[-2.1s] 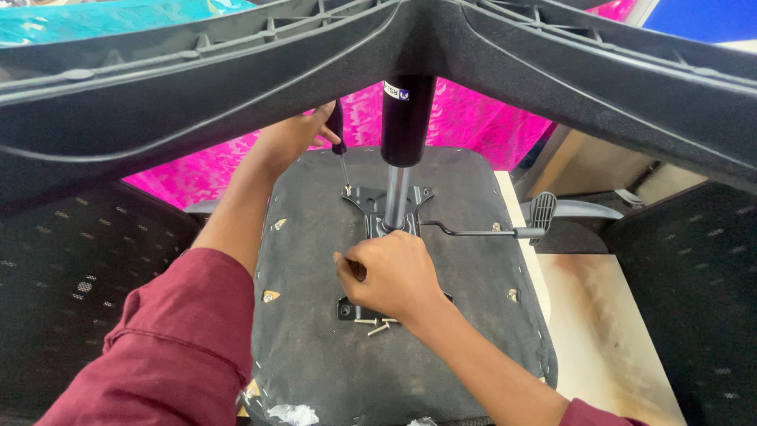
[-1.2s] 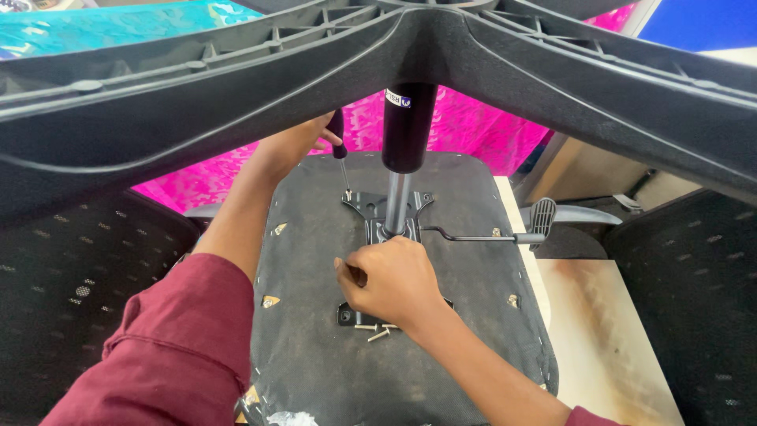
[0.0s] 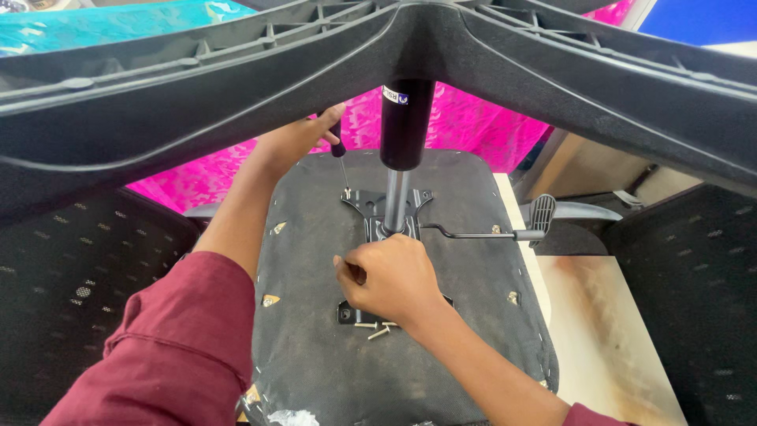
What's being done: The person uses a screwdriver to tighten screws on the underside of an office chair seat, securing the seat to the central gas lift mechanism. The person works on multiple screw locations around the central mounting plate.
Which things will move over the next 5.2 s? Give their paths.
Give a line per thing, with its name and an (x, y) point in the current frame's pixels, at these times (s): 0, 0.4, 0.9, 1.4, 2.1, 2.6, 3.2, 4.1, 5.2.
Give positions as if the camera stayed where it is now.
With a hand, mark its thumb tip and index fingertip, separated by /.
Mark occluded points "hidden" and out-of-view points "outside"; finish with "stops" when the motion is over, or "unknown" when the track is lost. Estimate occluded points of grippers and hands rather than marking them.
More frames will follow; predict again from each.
black-handled screwdriver: (338, 149) (335, 150) (335, 151) (336, 149) (340, 150) (342, 148) (340, 150) (338, 153) (300, 180)
left hand: (343, 108)/(335, 106) (341, 113)/(332, 110) (346, 113)/(333, 120) (350, 115)/(338, 116) (347, 116)/(340, 130) (343, 105)/(346, 138) (348, 110)/(349, 118) (353, 121)/(338, 121) (284, 110)/(288, 120)
right hand: (339, 262)/(363, 282) (339, 262)/(363, 282) (340, 262)/(364, 282) (339, 262)/(363, 282) (339, 264)/(365, 282) (339, 261)/(364, 282) (340, 263)/(364, 283) (338, 262)/(364, 284) (327, 248)/(359, 240)

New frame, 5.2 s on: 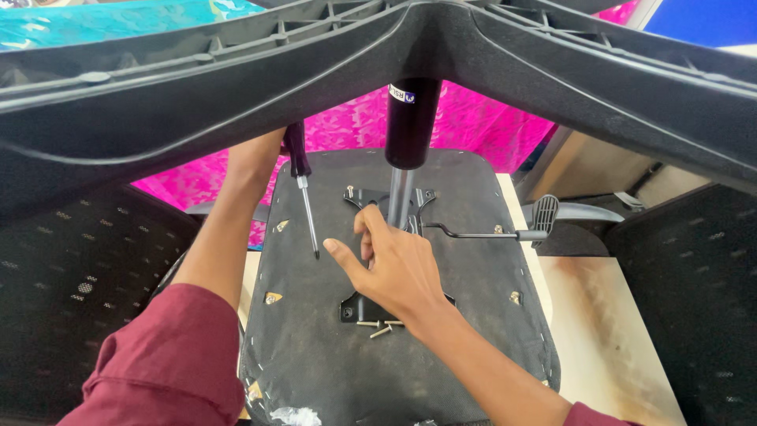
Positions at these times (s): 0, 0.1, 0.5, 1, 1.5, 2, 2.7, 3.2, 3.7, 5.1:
black-handled screwdriver: (302, 178) (316, 200) (346, 216) (343, 204) stops
left hand: (287, 107)/(291, 117) (312, 126)/(311, 132) (324, 140)/(344, 162) (349, 194)/(358, 181) (356, 186)/(344, 189) (354, 191)/(344, 190) (349, 187)/(344, 192) (352, 186)/(347, 187) (358, 187)/(343, 191) (352, 181)/(339, 187)
right hand: (330, 245)/(361, 238) (328, 244)/(358, 242) (345, 236)/(362, 253) (345, 228)/(364, 238) stops

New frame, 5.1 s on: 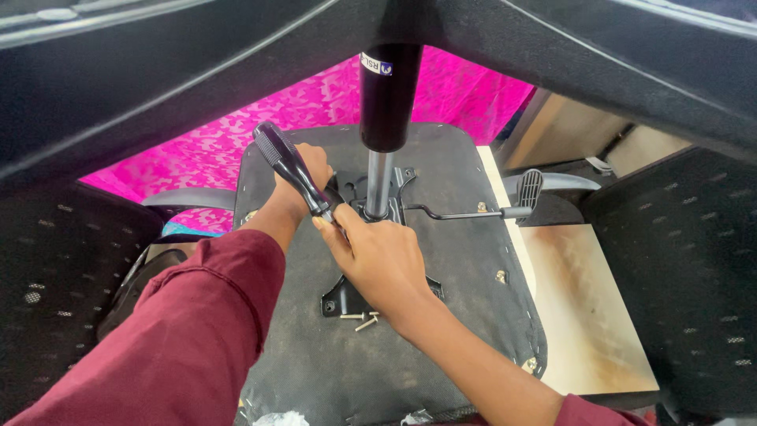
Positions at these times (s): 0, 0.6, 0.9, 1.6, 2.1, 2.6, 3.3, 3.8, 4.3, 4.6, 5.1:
black-handled screwdriver: (312, 196) (314, 197) (316, 199) (347, 208) (458, 243) (535, 249) (598, 300) (600, 332) (589, 335) (583, 336) (581, 344)
left hand: (328, 167)/(314, 174) (327, 166)/(313, 176) (323, 169)/(314, 176) (357, 338)/(354, 325) (397, 324)/(390, 313) (484, 309)/(483, 309) (537, 363)/(530, 349) (537, 378)/(529, 361) (535, 370)/(531, 355) (533, 370)/(531, 357) (527, 366)/(525, 358)
right hand: (317, 225)/(339, 229) (321, 227)/(342, 232) (323, 226)/(344, 231) (356, 235)/(363, 260) (439, 269)/(434, 266) (505, 268)/(488, 271) (626, 260)/(616, 258) (622, 302)/(619, 296) (597, 306)/(605, 297) (599, 307)/(649, 282) (612, 312)/(628, 300)

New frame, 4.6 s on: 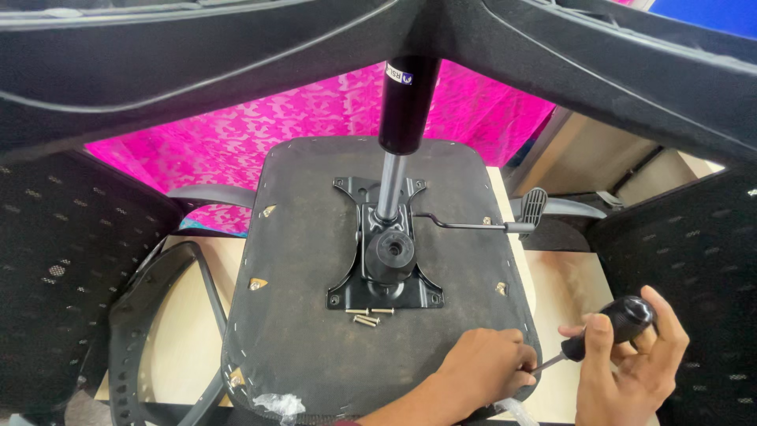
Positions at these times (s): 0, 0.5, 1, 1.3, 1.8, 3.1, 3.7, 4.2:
right hand: (598, 317)/(647, 296) (611, 323)/(627, 313) (604, 306)/(620, 297) (605, 306)/(619, 295) (594, 310)/(613, 302) (618, 309)/(637, 287) (625, 310)/(627, 290) (603, 303)/(617, 295)

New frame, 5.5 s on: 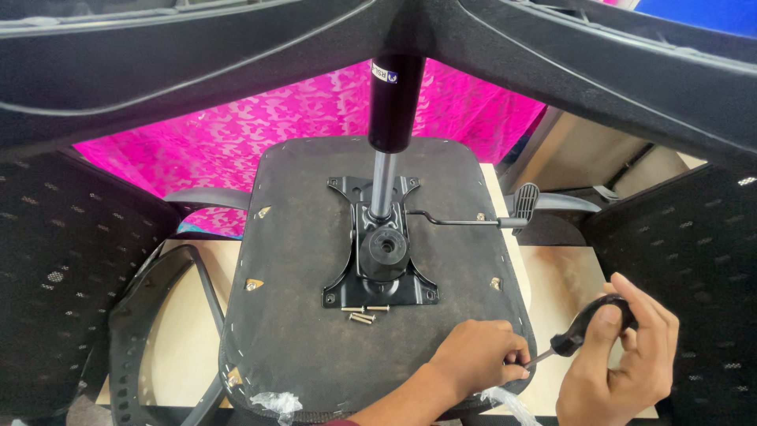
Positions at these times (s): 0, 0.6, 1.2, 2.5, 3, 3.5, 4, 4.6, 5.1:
right hand: (610, 302)/(613, 285) (610, 294)/(619, 279) (606, 300)/(618, 280) (618, 302)/(610, 282) (626, 310)/(614, 286) (619, 307)/(625, 286) (612, 295)/(628, 275) (618, 313)/(626, 288) (618, 309)/(612, 283)

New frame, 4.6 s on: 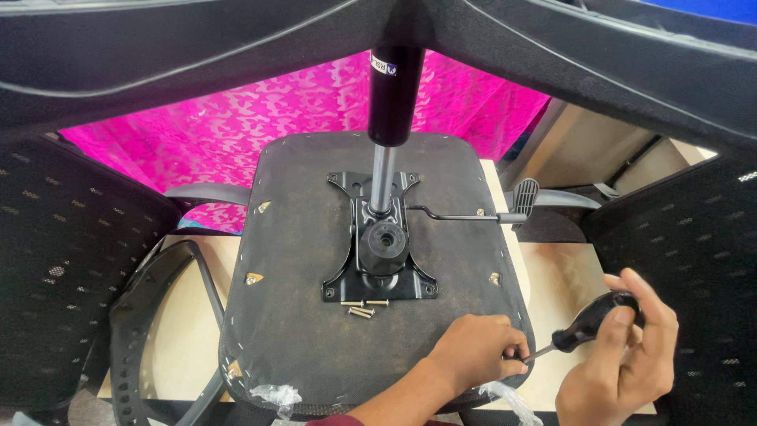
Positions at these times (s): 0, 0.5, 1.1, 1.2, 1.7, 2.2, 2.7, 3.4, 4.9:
right hand: (617, 309)/(625, 284) (617, 305)/(611, 279) (587, 287)/(609, 275) (590, 292)/(610, 277) (590, 288)/(609, 276) (596, 286)/(613, 273) (596, 287)/(611, 280) (621, 307)/(627, 281) (613, 297)/(629, 278)

